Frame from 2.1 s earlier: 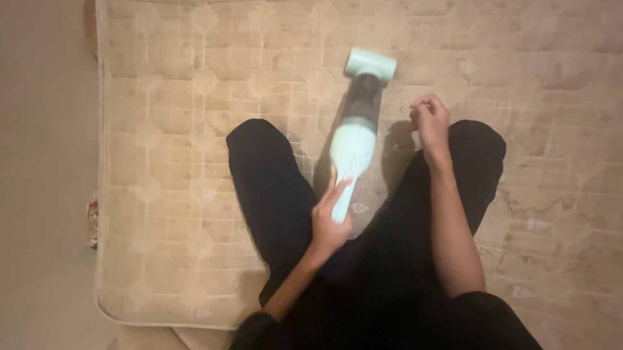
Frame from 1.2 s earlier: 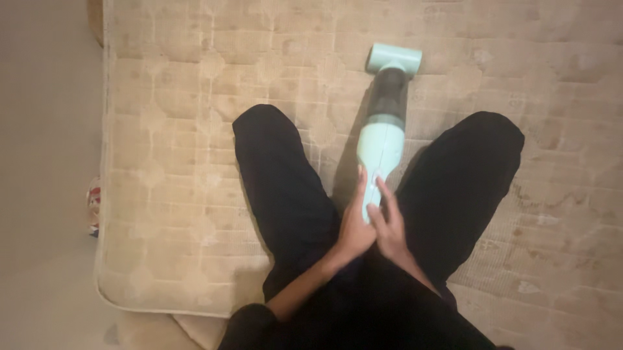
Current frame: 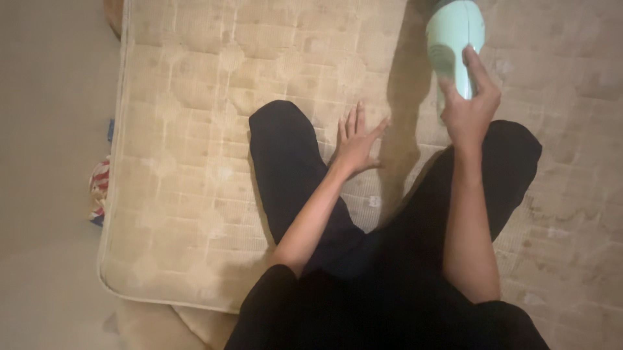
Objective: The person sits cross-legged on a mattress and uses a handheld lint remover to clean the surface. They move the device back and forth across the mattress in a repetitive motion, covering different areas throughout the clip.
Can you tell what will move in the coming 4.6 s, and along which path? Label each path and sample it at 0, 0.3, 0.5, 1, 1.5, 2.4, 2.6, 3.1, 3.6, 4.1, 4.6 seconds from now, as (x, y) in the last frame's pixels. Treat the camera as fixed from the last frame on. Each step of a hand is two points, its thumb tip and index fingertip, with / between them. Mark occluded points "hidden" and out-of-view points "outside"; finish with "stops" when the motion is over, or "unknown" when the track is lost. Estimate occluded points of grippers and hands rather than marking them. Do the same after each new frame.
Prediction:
mint green handheld lint remover vacuum: (455, 14) (440, 91) (425, 147) (451, 22) (436, 136) (432, 141) (442, 69) (444, 100) (428, 73) (436, 130) (393, 60)
left hand: (383, 167)/(389, 117) (380, 165)/(386, 117) (378, 164)/(387, 114) (382, 166)/(388, 115) (382, 164)/(388, 113) (379, 165)/(388, 114) (383, 167)/(386, 120) (384, 166)/(387, 122) (382, 164)/(380, 136) (344, 121)/(349, 100) (343, 105)/(352, 87)
right hand: (444, 83)/(469, 50) (428, 163)/(454, 134) (407, 216)/(431, 193) (439, 99)/(468, 59) (427, 208)/(450, 176) (413, 207)/(438, 180) (425, 140)/(451, 108) (439, 173)/(462, 136) (427, 146)/(445, 110) (452, 203)/(464, 161) (398, 131)/(411, 91)

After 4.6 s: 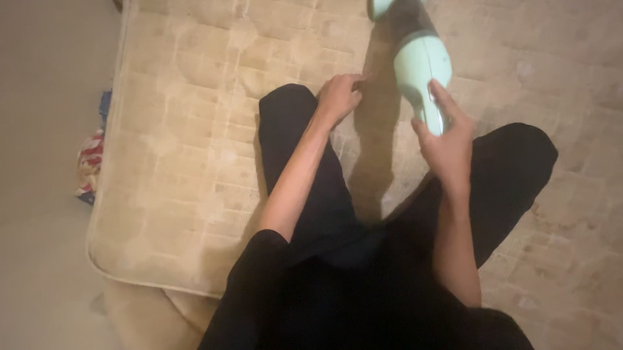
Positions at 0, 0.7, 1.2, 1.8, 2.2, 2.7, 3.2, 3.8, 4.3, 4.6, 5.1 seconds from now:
mint green handheld lint remover vacuum: (420, 47) (441, 141) (417, 96) (414, 50) (427, 112) (433, 59) (427, 143) (413, 72) (403, 155) (409, 127) (401, 71)
left hand: (358, 93)/(369, 75) (352, 90)/(352, 65) (348, 98)/(345, 67) (359, 107)/(361, 87) (363, 98)/(361, 74) (370, 86)/(362, 58) (401, 180)/(388, 147) (401, 188)/(399, 157) (385, 226)/(387, 200) (406, 203)/(404, 170) (387, 117)/(382, 94)
right hand: (416, 121)/(434, 81) (451, 213)/(465, 177) (420, 170)/(435, 131) (408, 122)/(425, 83) (419, 183)/(442, 149) (423, 134)/(449, 92) (422, 214)/(446, 180) (406, 146)/(430, 109) (384, 213)/(407, 193) (389, 193)/(415, 166) (388, 127)/(407, 106)

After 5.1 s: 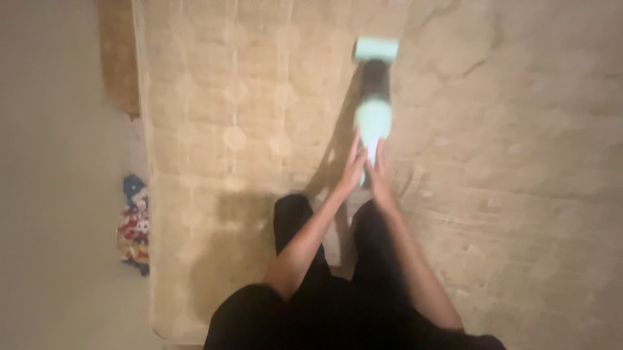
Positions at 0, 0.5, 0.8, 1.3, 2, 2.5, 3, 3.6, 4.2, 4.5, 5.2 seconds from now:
mint green handheld lint remover vacuum: (374, 109) (373, 120) (383, 75) (387, 113) (409, 94) (417, 107) (417, 71) (417, 117) (406, 106) (420, 149) (408, 62)
left hand: (366, 149)/(360, 129) (383, 126)/(366, 105) (410, 82)/(381, 52) (378, 155)/(372, 138) (360, 175)/(365, 148) (352, 160)/(355, 139) (339, 143)/(340, 130) (336, 144)/(338, 132) (333, 146)/(334, 134) (326, 149)/(326, 138) (321, 149)/(323, 136)
right hand: (367, 160)/(383, 139) (365, 151)/(364, 155) (379, 109)/(375, 103) (378, 148)/(383, 131) (410, 135)/(420, 115) (414, 155)/(434, 131) (414, 114)/(434, 85) (418, 163)/(429, 140) (407, 156)/(412, 141) (422, 187)/(422, 178) (413, 98)/(408, 105)

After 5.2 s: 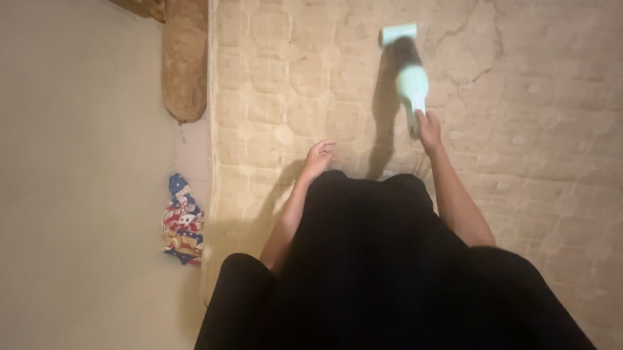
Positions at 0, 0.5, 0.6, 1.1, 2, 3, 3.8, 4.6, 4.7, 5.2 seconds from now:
mint green handheld lint remover vacuum: (411, 75) (420, 142) (413, 111) (414, 84) (402, 92) (417, 125) (429, 165) (363, 108) (345, 123) (350, 62)
left hand: (334, 153)/(336, 141) (339, 153)/(341, 143) (339, 154)/(340, 143) (335, 157)/(337, 146) (338, 158)/(341, 146) (340, 158)/(341, 147) (350, 163)/(352, 152) (360, 162)/(351, 125) (348, 180)/(339, 143) (350, 111)/(342, 73)
right hand: (416, 106)/(413, 112) (424, 164)/(423, 168) (416, 132)/(425, 137) (422, 110)/(415, 117) (406, 114)/(409, 120) (406, 154)/(409, 155) (431, 181)/(430, 193) (352, 135)/(344, 138) (339, 157)/(333, 157) (391, 149)/(381, 149)

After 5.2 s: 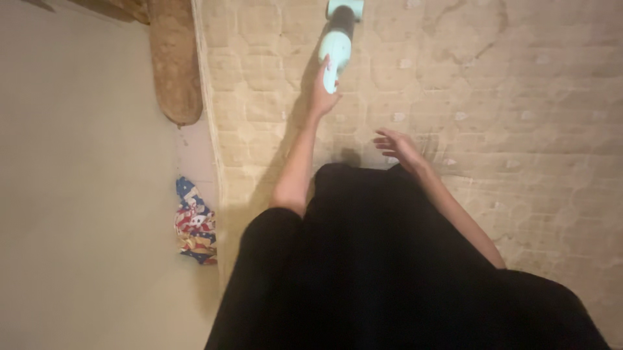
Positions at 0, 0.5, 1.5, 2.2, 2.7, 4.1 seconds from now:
mint green handheld lint remover vacuum: (337, 42) (326, 115) (343, 58) (307, 133) (329, 62) (322, 83)
left hand: (340, 94)/(329, 54) (317, 166)/(316, 134) (332, 103)/(336, 67) (292, 178)/(299, 148) (318, 104)/(319, 69) (312, 126)/(314, 95)
right hand: (386, 131)/(377, 132) (406, 136)/(395, 137) (414, 137)/(403, 137) (398, 131)/(389, 130) (406, 132)/(397, 132) (425, 129)/(422, 129)

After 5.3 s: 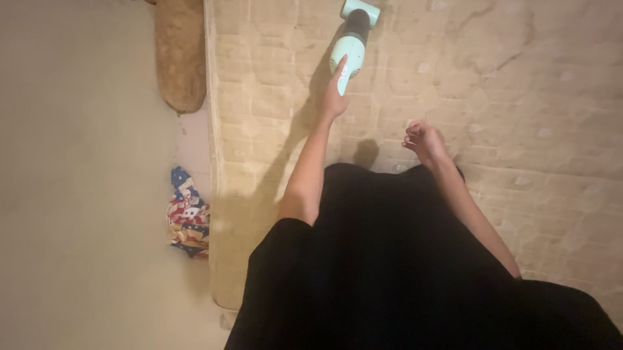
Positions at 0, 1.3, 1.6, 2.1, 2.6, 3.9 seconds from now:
mint green handheld lint remover vacuum: (349, 47) (345, 55) (313, 130) (340, 61) (339, 104) (331, 112)
left hand: (339, 97)/(345, 56) (335, 104)/(338, 66) (298, 178)/(302, 145) (326, 108)/(333, 71) (319, 151)/(326, 120) (320, 160)/(321, 127)
right hand: (415, 130)/(412, 126) (415, 138)/(413, 132) (421, 139)/(418, 132) (421, 136)/(416, 130) (414, 135)/(409, 126) (495, 73)/(490, 79)

